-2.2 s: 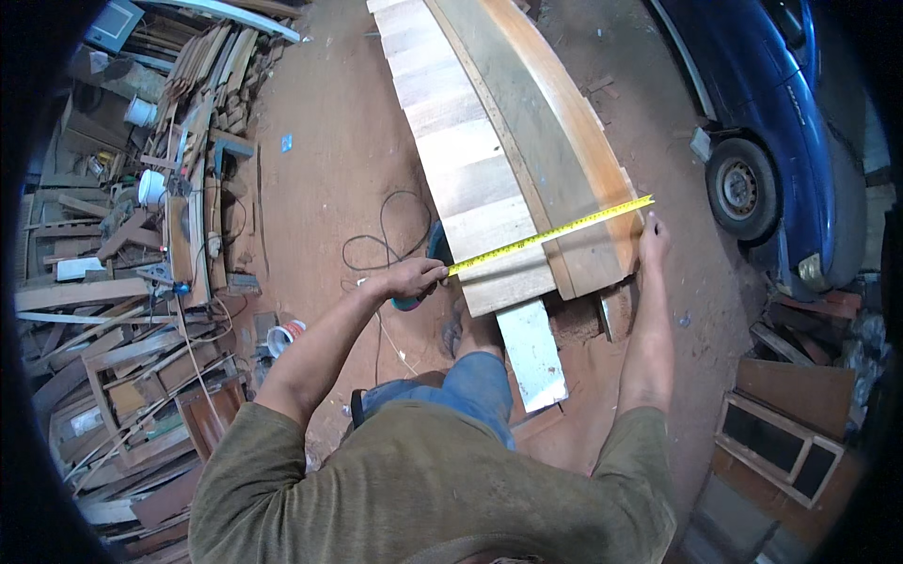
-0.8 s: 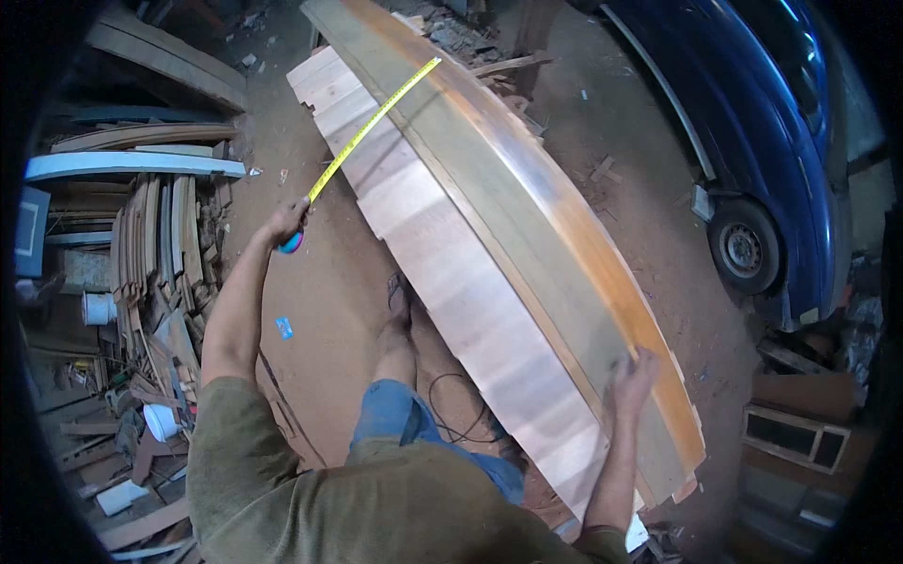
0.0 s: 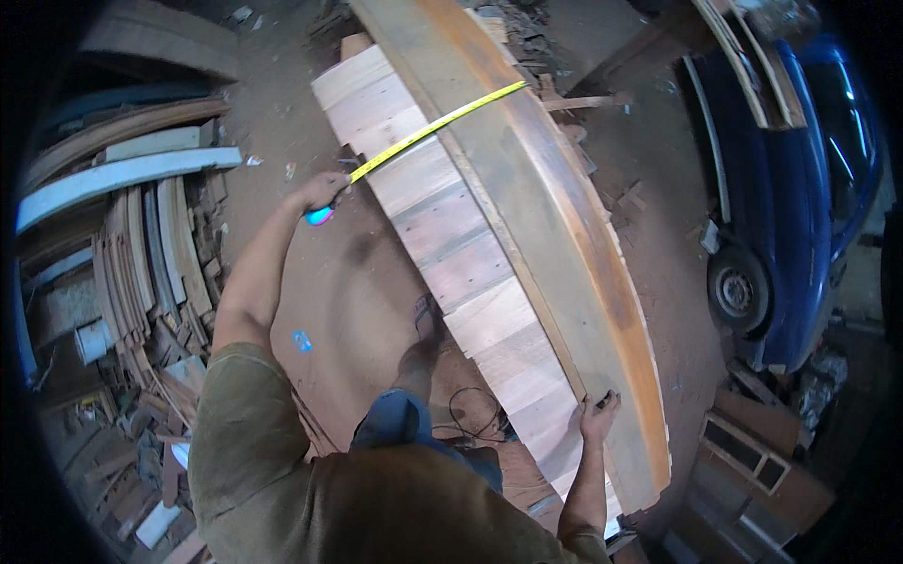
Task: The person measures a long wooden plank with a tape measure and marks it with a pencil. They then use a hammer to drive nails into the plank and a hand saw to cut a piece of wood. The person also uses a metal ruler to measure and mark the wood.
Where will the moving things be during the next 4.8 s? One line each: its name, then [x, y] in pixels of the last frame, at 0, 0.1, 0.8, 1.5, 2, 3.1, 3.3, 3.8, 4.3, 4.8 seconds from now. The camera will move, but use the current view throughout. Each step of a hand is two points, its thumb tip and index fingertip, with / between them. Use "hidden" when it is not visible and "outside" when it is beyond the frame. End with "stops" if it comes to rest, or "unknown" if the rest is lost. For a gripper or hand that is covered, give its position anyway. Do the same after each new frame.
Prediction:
turquoise and pink tape measure: [319, 214] [319, 212] [310, 219] [495, 405] [572, 528] [620, 512] [615, 510] [615, 512] [614, 514] [596, 497]
left hand: [350, 178]/[346, 194] [349, 176]/[345, 193] [334, 185]/[331, 202] [507, 374]/[513, 381] [583, 511]/[582, 501] [623, 490]/[614, 482] [622, 488]/[615, 482] [616, 487]/[609, 482] [612, 488]/[607, 483] [632, 488]/[611, 483]
right hand: [590, 398]/[614, 392] [590, 397]/[613, 392] [589, 400]/[613, 394] [514, 414]/[527, 391] [577, 526]/[586, 511] [628, 507]/[621, 500] [620, 506]/[620, 495] [615, 512]/[614, 500] [616, 517]/[611, 511] [604, 492]/[599, 485]

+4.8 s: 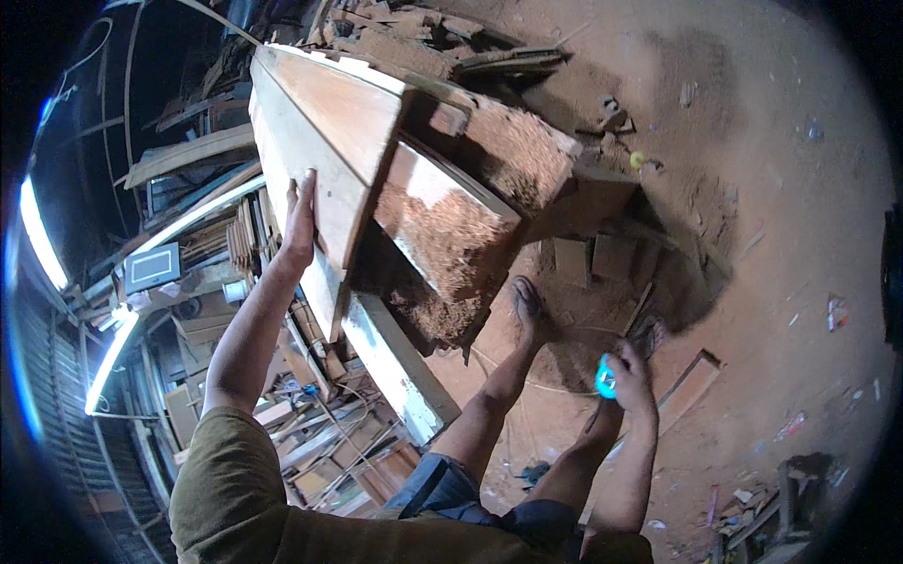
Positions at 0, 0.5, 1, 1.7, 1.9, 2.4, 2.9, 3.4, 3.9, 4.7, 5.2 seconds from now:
turquoise and pink tape measure: [607, 378] [610, 378] [611, 402] [597, 394] [467, 438] [430, 455] [343, 324] [323, 273] [317, 279] stops
long grey and orange wooden plank: [313, 120] [313, 120] [313, 120] [313, 120] [313, 120] [313, 120] [313, 120] [313, 120] [266, 98] [263, 98] [258, 100]
left hand: [307, 175]/[296, 180] [300, 173]/[338, 174] [326, 218]/[308, 199] [429, 412]/[446, 402] [444, 414]/[474, 413] [437, 422]/[459, 425] [357, 312]/[390, 304] [324, 249]/[318, 243] [351, 203]/[317, 201] stops
right hand: [610, 357]/[616, 345] [618, 361]/[618, 348] [614, 383]/[617, 370] [586, 389]/[602, 336] [462, 452]/[471, 388] [401, 475]/[418, 414] [321, 341]/[322, 302] [348, 181]/[362, 126] [381, 167]/[397, 92] [368, 166]/[387, 94] [375, 176]/[386, 102]

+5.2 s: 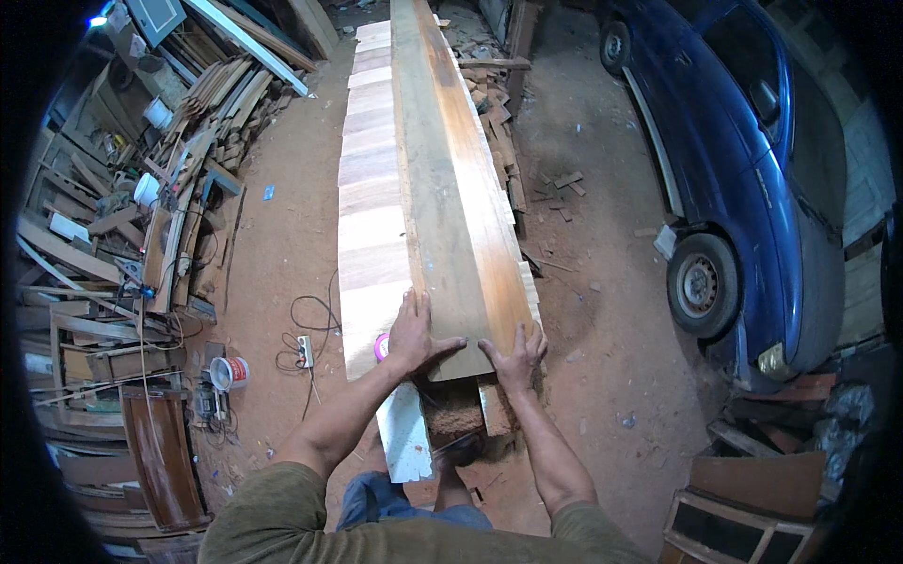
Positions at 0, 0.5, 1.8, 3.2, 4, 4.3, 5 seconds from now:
turquoise and pink tape measure: [382, 344] hidden [455, 429] [583, 325] [447, 270] [424, 215] [444, 82]
left hand: [463, 345]/[421, 294] [438, 350]/[408, 301] [431, 442]/[437, 435] [343, 358]/[342, 354] [71, 233]/[71, 245] [70, 166]/[67, 184] [155, 186]/[152, 188]
right hand: [483, 344]/[523, 324] [499, 356]/[533, 337] [432, 446]/[441, 429] [584, 337]/[574, 318] [446, 282]/[444, 264] [418, 225]/[421, 209] [439, 75]/[442, 71]

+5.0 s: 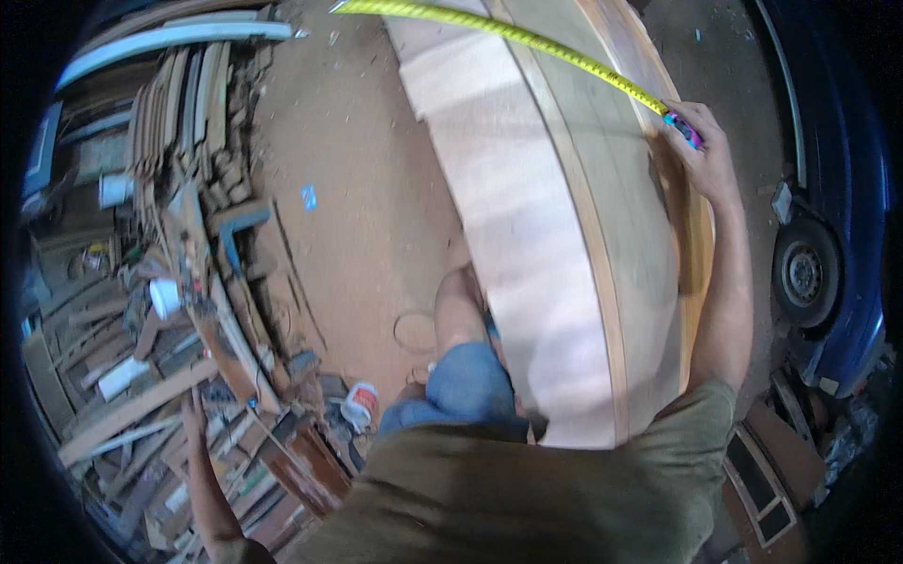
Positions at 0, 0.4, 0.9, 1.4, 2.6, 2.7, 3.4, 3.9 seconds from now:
turquoise and pink tape measure: [684, 131] [696, 87] [680, 75] [687, 78] outside outside outside outside
left hand: [200, 375]/[194, 368] [302, 309]/[295, 315] [282, 264]/[279, 263] [285, 267]/[281, 270] outside outside outside outside
right hand: [679, 116]/[677, 94] [687, 89]/[675, 74] [686, 86]/[667, 68] [696, 87]/[676, 69] outside outside outside outside

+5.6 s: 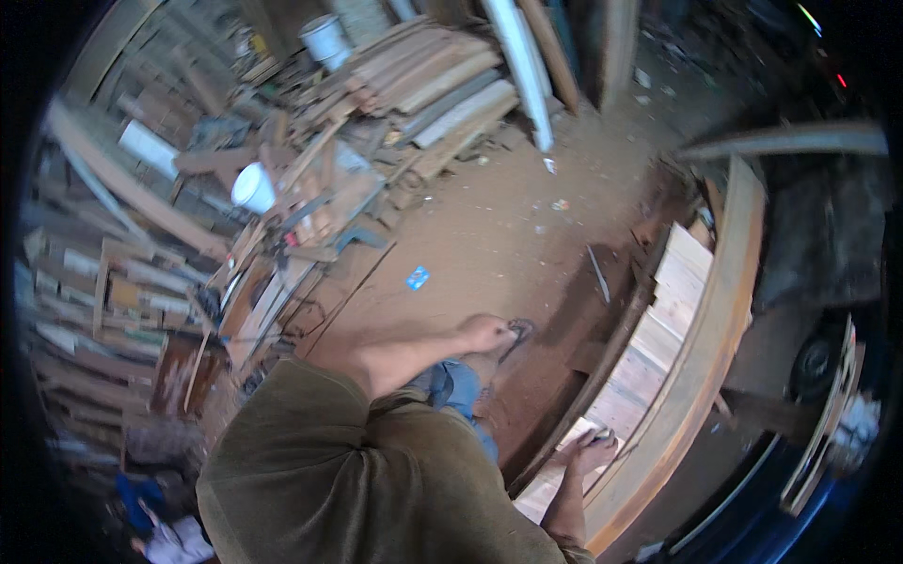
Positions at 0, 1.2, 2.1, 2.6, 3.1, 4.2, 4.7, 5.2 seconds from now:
left hand: [514, 339]/[504, 338] [292, 237]/[286, 234] [321, 251]/[323, 252] [337, 134]/[337, 136] [379, 127]/[381, 136] [360, 87]/[363, 94] [339, 113]/[342, 119] [338, 118]/[341, 128]
right hand: [594, 430]/[614, 430] [443, 239]/[456, 233] [345, 88]/[358, 83] outside outside outside outside outside

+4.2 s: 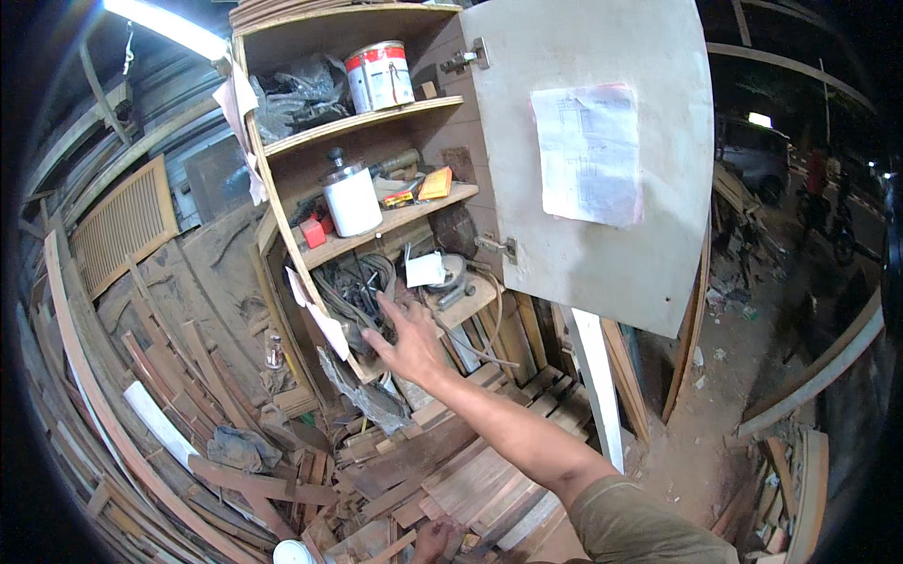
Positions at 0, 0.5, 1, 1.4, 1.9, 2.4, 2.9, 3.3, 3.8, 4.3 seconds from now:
blue-grey cabinet door: [593, 162] [593, 162] [593, 162] [593, 162] [593, 162] [625, 265] hidden hidden hidden hidden
dark power tool with wrapped cord: [360, 289] [353, 291] [416, 255] [360, 269] [360, 269] hidden hidden hidden hidden hidden
left hand: [450, 524]/[452, 527] [422, 546]/[425, 548] [422, 551]/[424, 555] [424, 537]/[425, 542] [450, 538]/[446, 544] [494, 529]/[492, 535] outside outside outside outside
right hand: [371, 334]/[386, 300] [374, 289]/[383, 280] [432, 253]/[440, 243] [337, 307]/[340, 295] [548, 356]/[563, 338] [679, 329]/[694, 311] [457, 460]/[458, 436] outside outside outside

